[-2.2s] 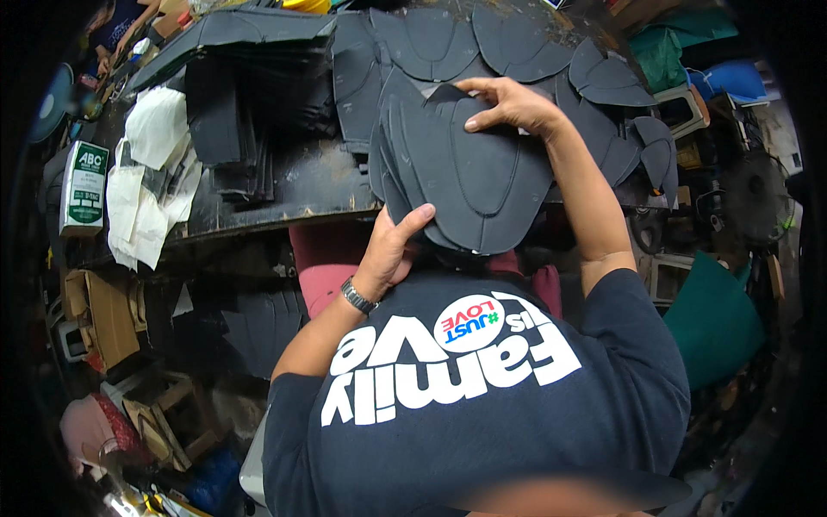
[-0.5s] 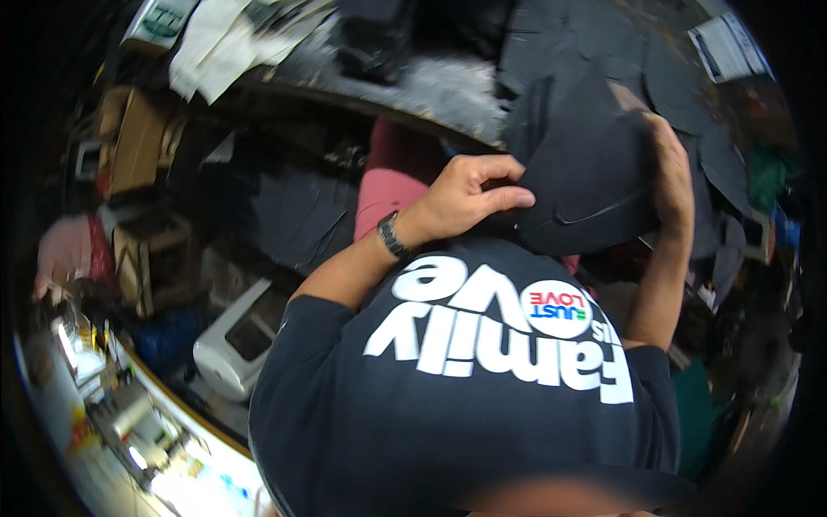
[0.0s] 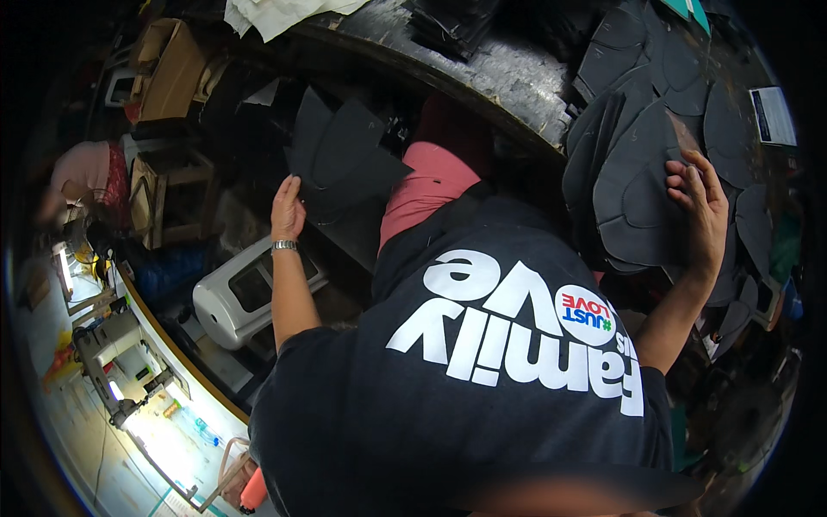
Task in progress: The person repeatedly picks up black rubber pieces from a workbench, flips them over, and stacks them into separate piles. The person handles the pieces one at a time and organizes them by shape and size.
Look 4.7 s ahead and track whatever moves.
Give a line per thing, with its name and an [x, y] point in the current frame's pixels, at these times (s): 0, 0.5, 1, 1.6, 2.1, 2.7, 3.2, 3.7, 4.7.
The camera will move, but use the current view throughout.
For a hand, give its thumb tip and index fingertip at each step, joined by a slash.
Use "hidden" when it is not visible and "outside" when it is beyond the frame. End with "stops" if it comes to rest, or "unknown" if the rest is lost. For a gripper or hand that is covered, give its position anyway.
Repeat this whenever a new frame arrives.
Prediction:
stack of black rubber pieces: [633, 181] [626, 186] [627, 178] [628, 177] [630, 178] [614, 176] [628, 185] [627, 185] [615, 170]
black rubber piece: [646, 187] [637, 192] [636, 189] [640, 190] [641, 192] [642, 224] [705, 104] [681, 78] [681, 78]
black rubber piece: hidden hidden hidden hidden hidden hidden [657, 199] [652, 195] [640, 194]
left hand: [297, 177]/[299, 169] [372, 136]/[367, 117] [566, 236]/[579, 215] [568, 227]/[578, 214] [571, 230]/[580, 210] [563, 250]/[577, 216] [569, 233]/[581, 217] [566, 236]/[578, 216] [565, 188]/[563, 214]
right hand: [690, 168]/[682, 151] [655, 196]/[674, 156] [651, 192]/[684, 155] [656, 184]/[680, 151] [660, 195]/[690, 174] [688, 195]/[696, 178] [735, 72]/[731, 62] [682, 102]/[684, 80] [665, 178]/[675, 166]

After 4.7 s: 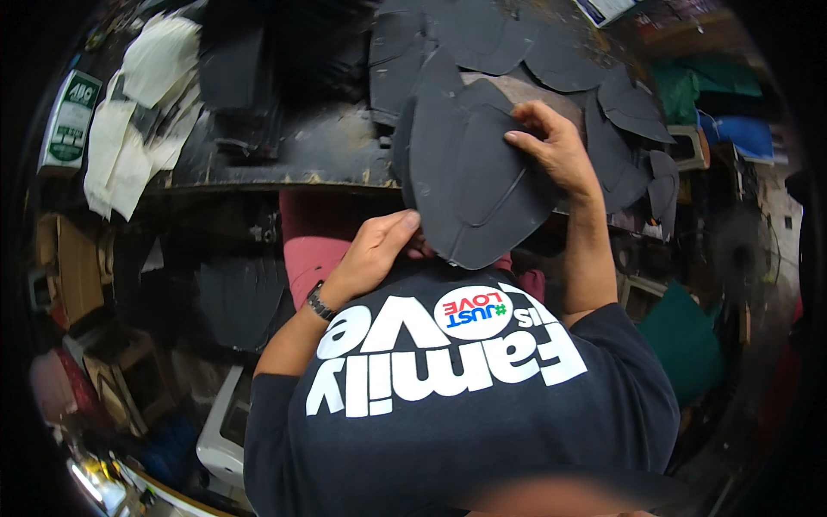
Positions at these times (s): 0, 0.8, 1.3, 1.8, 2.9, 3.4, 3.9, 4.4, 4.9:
stack of black rubber pieces: [459, 162] [480, 165] [477, 163] [475, 166] [475, 173] [472, 170] [463, 172] [475, 174] [473, 171]
black rubber piece: [485, 174] [244, 291] [235, 296] stops
black rubber piece: hidden [490, 166] [489, 167] [490, 170] [581, 38] [571, 54] [571, 54] hidden hidden
black rubber piece: hidden hidden hidden hidden [497, 175] [495, 172] [492, 192] [583, 68] [576, 58]
left hand: [413, 216]/[429, 235] [217, 327]/[215, 315] [321, 248]/[316, 217] [455, 251]/[457, 226] [454, 258]/[452, 236] [457, 252]/[451, 240] [450, 248]/[454, 235] [455, 255]/[452, 236] [454, 253]/[444, 247]
right hand: [508, 137]/[514, 118] [519, 126]/[511, 110] [507, 155]/[506, 119] [505, 157]/[521, 108] [606, 29]/[610, 25] [509, 131]/[506, 103] [505, 160]/[508, 114] [619, 33]/[611, 19] [508, 128]/[508, 96]

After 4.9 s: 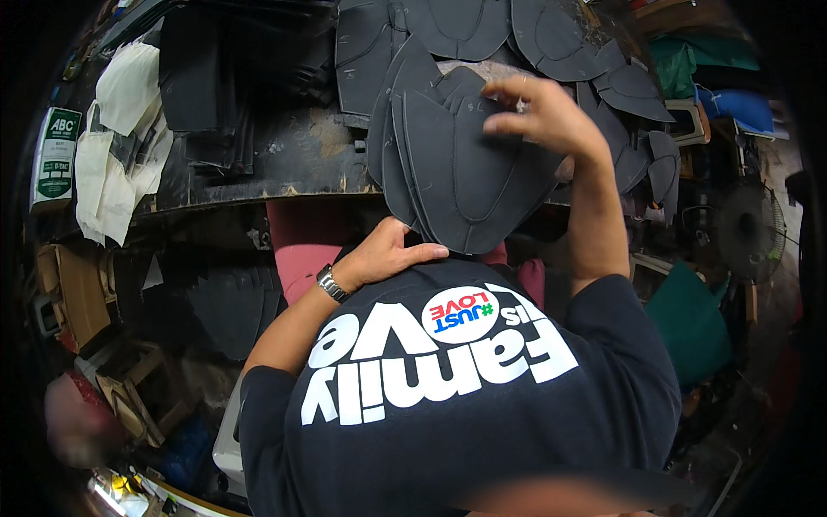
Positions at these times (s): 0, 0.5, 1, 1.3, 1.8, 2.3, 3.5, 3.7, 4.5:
stack of black rubber pieces: [459, 165] [441, 167] [458, 165] [454, 167] [458, 167] [445, 165] [445, 158] [451, 160] [447, 147]
black rubber piece: [478, 171] [464, 185] [577, 105] [662, 87] [638, 85] stops
black rubber piece: hidden hidden [472, 170] [469, 173] [471, 172] [474, 172] [470, 171] [471, 176] [613, 125]
left hand: [443, 254]/[435, 246] [446, 267]/[445, 236] [439, 260]/[437, 233] [436, 259]/[435, 234] [440, 255]/[438, 234] [438, 260]/[437, 236] [441, 254]/[437, 232] [444, 249]/[437, 237] [415, 221]/[429, 224]
right hand: [494, 117]/[492, 82] [479, 137]/[487, 108] [617, 74]/[621, 65] [681, 73]/[678, 73] [602, 104]/[611, 90] [491, 152]/[507, 110] [480, 155]/[491, 104] [485, 162]/[506, 113] [663, 141]/[672, 129]

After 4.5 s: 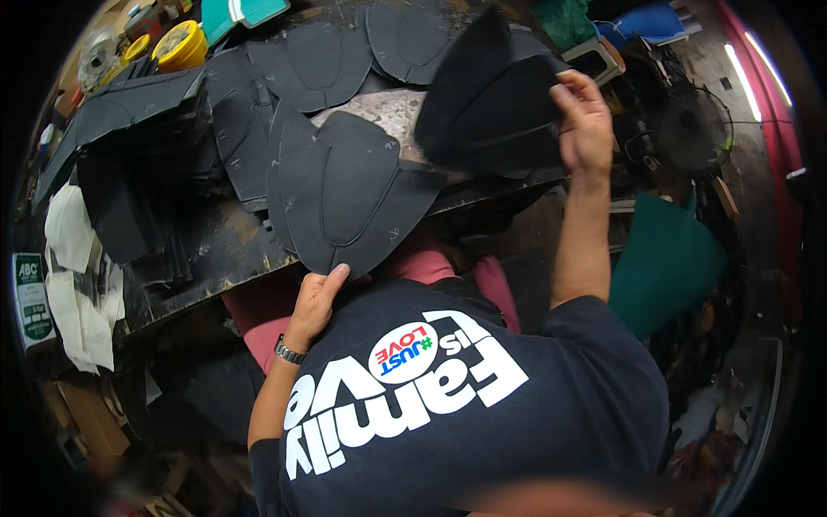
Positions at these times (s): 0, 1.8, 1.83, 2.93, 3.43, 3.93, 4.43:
stack of black rubber pieces: [351, 191] [348, 190] [348, 191] [324, 185] [343, 183] [339, 177] [336, 174]
black rubber piece: [491, 103] [574, 114] stops
black rubber piece: [359, 194] [358, 192] [358, 193] [350, 185] [341, 53] [316, 56] [316, 56]
left hand: [346, 270]/[362, 267] [358, 270]/[367, 273] [358, 270]/[367, 274] [350, 265]/[361, 261] [347, 264]/[355, 246] [334, 258]/[351, 255] [332, 254]/[352, 255]
right hand: [556, 93]/[560, 77] [570, 144]/[565, 148] [571, 144]/[565, 150] [387, 159]/[381, 130] [396, 6]/outside [324, 52]/[323, 36] [360, 156]/[363, 117]

